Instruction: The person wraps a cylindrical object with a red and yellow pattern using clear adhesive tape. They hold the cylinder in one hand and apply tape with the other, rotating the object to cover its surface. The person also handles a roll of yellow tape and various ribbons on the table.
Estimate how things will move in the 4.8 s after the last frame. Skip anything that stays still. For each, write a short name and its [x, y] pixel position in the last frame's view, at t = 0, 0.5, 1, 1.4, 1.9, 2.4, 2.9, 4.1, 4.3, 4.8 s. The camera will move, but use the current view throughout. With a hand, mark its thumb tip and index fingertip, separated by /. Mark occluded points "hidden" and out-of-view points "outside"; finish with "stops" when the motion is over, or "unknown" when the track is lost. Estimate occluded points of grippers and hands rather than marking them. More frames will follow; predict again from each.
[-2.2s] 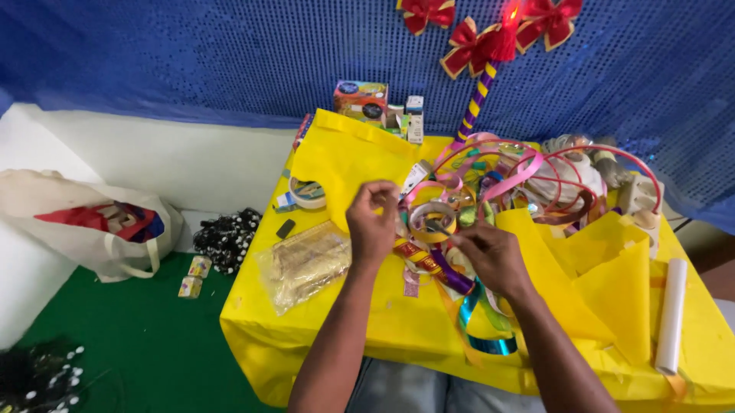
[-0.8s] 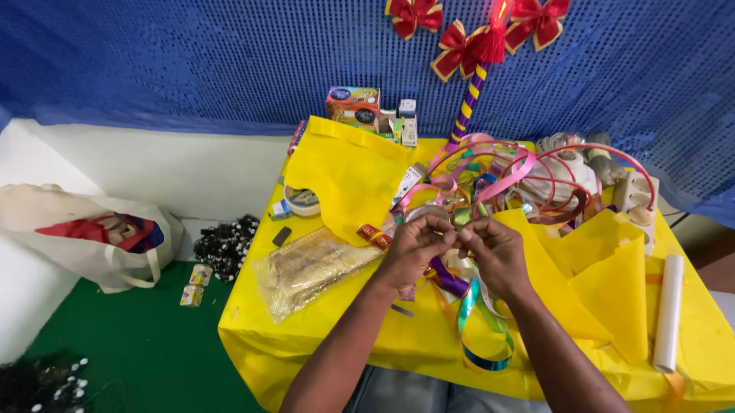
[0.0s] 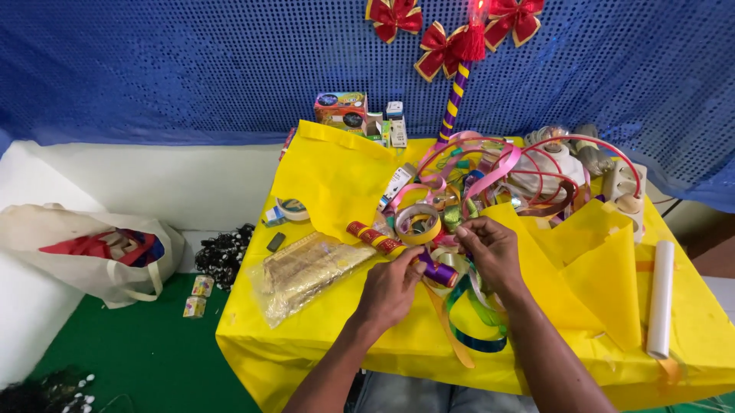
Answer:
red and yellow striped cylinder: [397, 251] [400, 215] [412, 199] [405, 200] [402, 196] [396, 206] [393, 217] [377, 215] [382, 215] [385, 215]
purple ribbon: [439, 272] [421, 257] [432, 239] [431, 241] [431, 233] [423, 243] [429, 255] [422, 245] [427, 246] [430, 244]
left hand: [423, 261]/[424, 251] [406, 242]/[419, 225] [422, 226]/[432, 213] [426, 235]/[430, 222] [422, 234]/[426, 221] [406, 224]/[399, 213] [430, 243]/[404, 207] [407, 227]/[381, 202] [410, 228]/[390, 206] [409, 228]/[393, 206]
right hand: [459, 230]/[458, 229] [454, 232]/[454, 230] [456, 230]/[454, 220] [449, 235]/[452, 215] [440, 245]/[447, 216] [443, 245]/[449, 218] [447, 241]/[454, 214] [456, 233]/[461, 211] [451, 238]/[457, 213] [440, 257]/[448, 219]

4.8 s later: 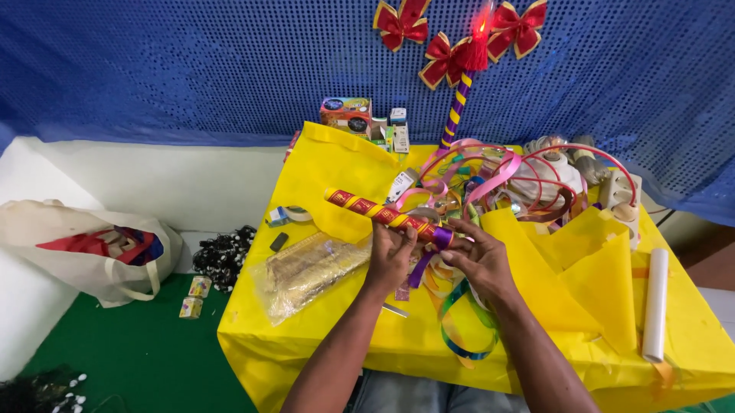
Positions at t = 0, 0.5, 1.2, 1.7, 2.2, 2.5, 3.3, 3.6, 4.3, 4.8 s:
red and yellow striped cylinder: [389, 217] [391, 217] [342, 215] [334, 215] [335, 214] [329, 216] [383, 212] [393, 216] [385, 212] [387, 214]
purple ribbon: [438, 242] [442, 246] [441, 231] [396, 287] stops
cream satin ribbon: hidden hidden [411, 262] [408, 260] [405, 258] [396, 250] [433, 226] [433, 228] [421, 224] [423, 229]
left hand: [413, 230]/[397, 209] [406, 226]/[387, 201] [368, 216]/[346, 207] [358, 215]/[331, 207] [358, 215]/[332, 206] [347, 217]/[320, 209] [411, 227]/[390, 207] [429, 237]/[401, 205] [419, 235]/[392, 205] [402, 221]/[396, 207]
right hand: [442, 259]/[451, 223] [453, 246]/[460, 216] [478, 220]/[487, 194] [406, 270]/[396, 249] [429, 254]/[419, 231] [408, 267]/[393, 245] [450, 226]/[459, 198] [447, 228]/[458, 201] [437, 233]/[449, 204] [428, 242]/[435, 214]

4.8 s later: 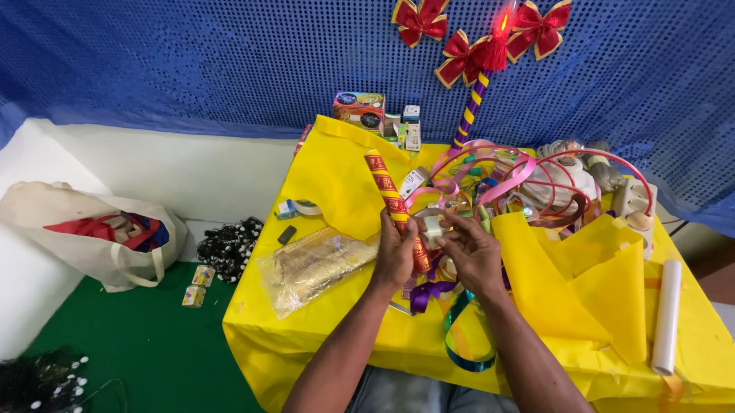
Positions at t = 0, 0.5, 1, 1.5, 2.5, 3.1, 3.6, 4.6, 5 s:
red and yellow striped cylinder: [397, 211] [395, 208] [389, 204] [393, 213] [423, 207] [424, 208] [417, 202] [393, 205] [391, 210]
cream satin ribbon: [433, 228] [443, 227] [447, 228] [446, 228] [428, 257] [430, 255] [436, 249] [434, 237] [432, 237]
left hand: [413, 219]/[406, 205] [414, 223]/[383, 196] [403, 220]/[393, 192] [415, 226]/[390, 197] [420, 230]/[435, 220] [431, 252]/[436, 219] [432, 246]/[407, 192] [435, 237]/[399, 206] [434, 236]/[401, 205]
right hand: [437, 242]/[446, 213] [451, 234]/[459, 212] [456, 232]/[464, 211] [456, 233]/[461, 214] [437, 257]/[433, 245] [437, 254]/[433, 241] [441, 245]/[445, 219] [437, 243]/[443, 226] [434, 245]/[439, 226]

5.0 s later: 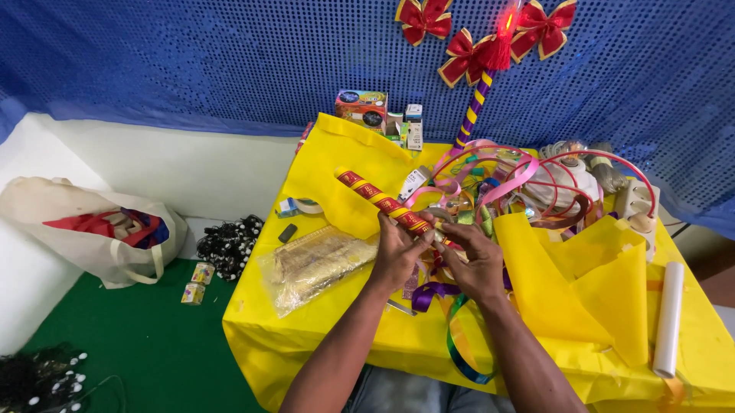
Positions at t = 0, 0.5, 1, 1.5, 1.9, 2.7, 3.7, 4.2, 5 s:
red and yellow striped cylinder: [394, 209] [391, 205] [391, 206] [379, 212] [378, 211] [373, 216] [384, 215] stops
cream satin ribbon: [435, 236] [438, 235] [440, 229] [431, 218] [432, 220] [433, 234] [464, 251] [470, 240] [447, 224]
left hand: [437, 235]/[404, 204] [439, 239]/[401, 206] [439, 231]/[396, 198] [431, 226]/[392, 196] [431, 230]/[397, 202] [434, 231]/[406, 210] [441, 236]/[424, 221] [448, 247]/[432, 229] [443, 235]/[424, 218]
right hand: [437, 244]/[442, 226] [441, 242]/[445, 223] [442, 242]/[452, 214] [434, 250]/[444, 214] [432, 253]/[443, 214] [431, 254]/[442, 210] [452, 236]/[477, 201] [460, 229]/[476, 199] [462, 232]/[480, 201]

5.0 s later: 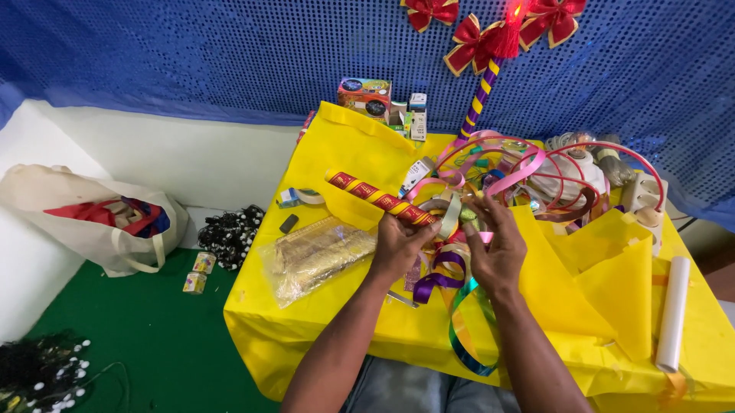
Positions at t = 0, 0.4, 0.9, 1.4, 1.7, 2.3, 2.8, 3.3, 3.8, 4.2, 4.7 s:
red and yellow striped cylinder: [388, 203] [388, 203] [391, 205] [391, 207] [392, 205] [394, 203] [391, 208] [390, 210] [390, 210] [376, 212] [388, 215]
cream satin ribbon: [451, 217] [443, 215] [444, 218] [444, 222] [440, 224] [454, 232] [449, 231] [456, 229] [455, 230] [451, 223] [458, 227]
right hand: [466, 224]/[486, 193] [440, 234]/[448, 209] [444, 234]/[450, 209] [441, 237]/[451, 208] [450, 234]/[450, 208] [467, 225]/[464, 213] [457, 228]/[452, 216] [468, 223]/[467, 211] stops

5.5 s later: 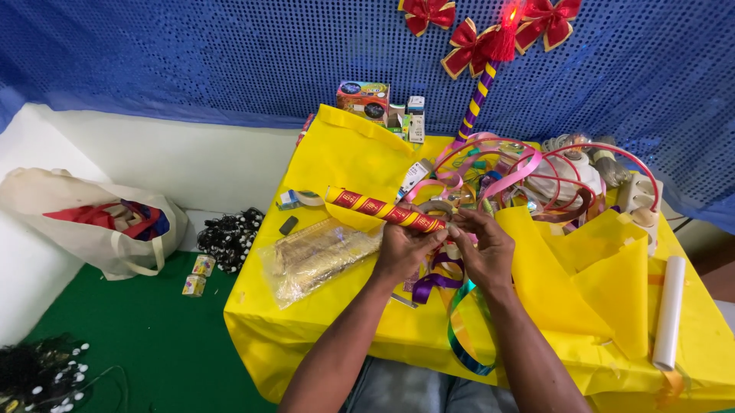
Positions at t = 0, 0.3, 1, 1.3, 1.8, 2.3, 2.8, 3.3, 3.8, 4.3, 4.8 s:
red and yellow striped cylinder: [390, 212] [390, 211] [360, 211] [356, 210] [378, 204] [392, 203] [399, 210] [398, 213] [380, 208] [365, 207] [376, 210]
cream satin ribbon: [451, 228] [448, 227] [423, 223] [419, 224] [450, 239] [450, 236] [455, 245] [453, 252] [455, 236] [444, 241] [458, 252]
left hand: [446, 232]/[424, 216] [444, 232]/[420, 216] [421, 216]/[396, 206] [413, 211]/[390, 202] [431, 227]/[415, 217] [440, 242]/[430, 227] [442, 249]/[429, 227] [448, 256]/[432, 228] [434, 232]/[413, 214] [424, 218]/[402, 205] [434, 231]/[411, 213]
right hand: [451, 230]/[461, 210] [461, 225]/[461, 207] [435, 242]/[442, 215] [431, 246]/[436, 222] [448, 235]/[448, 217] [465, 222]/[459, 196] [465, 230]/[458, 198] [455, 242]/[448, 207] [473, 227]/[476, 191] [461, 275]/[452, 255] [426, 318]/[422, 321]

